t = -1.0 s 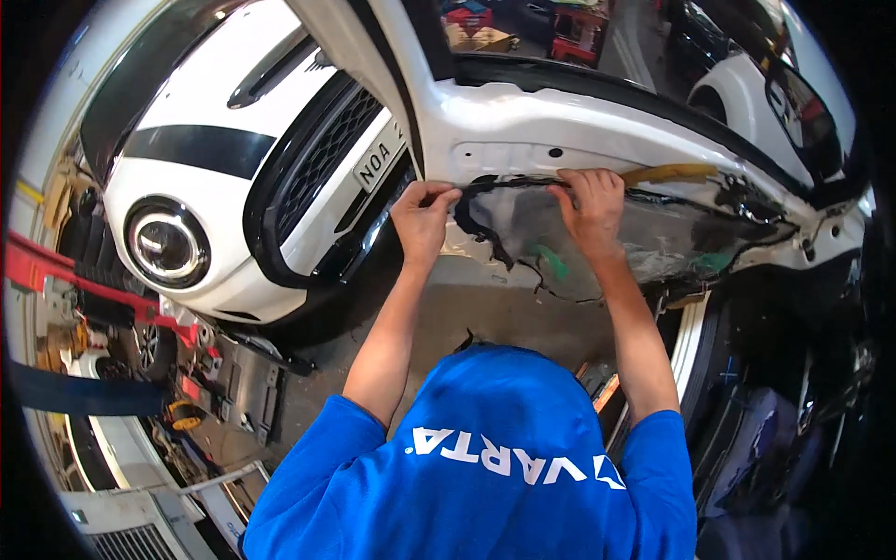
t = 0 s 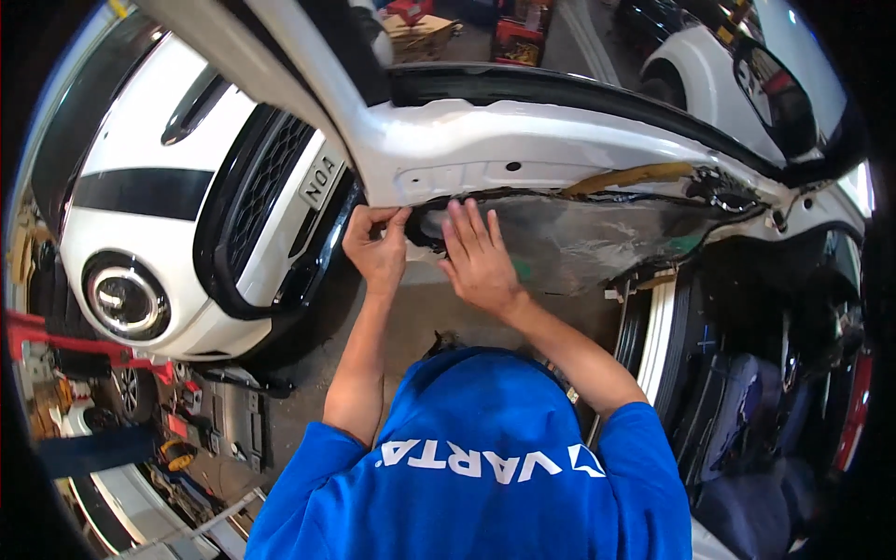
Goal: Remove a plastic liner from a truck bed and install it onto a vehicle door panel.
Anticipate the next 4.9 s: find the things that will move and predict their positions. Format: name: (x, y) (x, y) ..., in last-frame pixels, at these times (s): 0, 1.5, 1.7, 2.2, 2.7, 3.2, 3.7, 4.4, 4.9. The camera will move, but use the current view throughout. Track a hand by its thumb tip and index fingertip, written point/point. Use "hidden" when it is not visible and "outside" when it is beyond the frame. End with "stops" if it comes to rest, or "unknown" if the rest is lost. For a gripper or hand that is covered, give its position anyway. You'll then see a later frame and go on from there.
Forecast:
translucent plastic liner with black sealant edge: (560, 242) (580, 243) (579, 237) (590, 234) (612, 239) (624, 245) (602, 240) (596, 241) (603, 244)
left hand: (404, 210)/(393, 217) (380, 204)/(371, 214) (380, 204)/(370, 215) (532, 225)/(533, 214) (543, 196)/(548, 189) (596, 212)/(611, 193) (530, 209)/(547, 190) (548, 205)/(561, 196) (556, 204)/(563, 195)
right hand: (445, 261)/(446, 225) (570, 211)/(576, 197) (574, 208)/(583, 197) (584, 192)/(616, 184) (621, 208)/(645, 191) (622, 202)/(633, 195) (596, 218)/(606, 201) (581, 210)/(585, 198) (586, 203)/(600, 191)

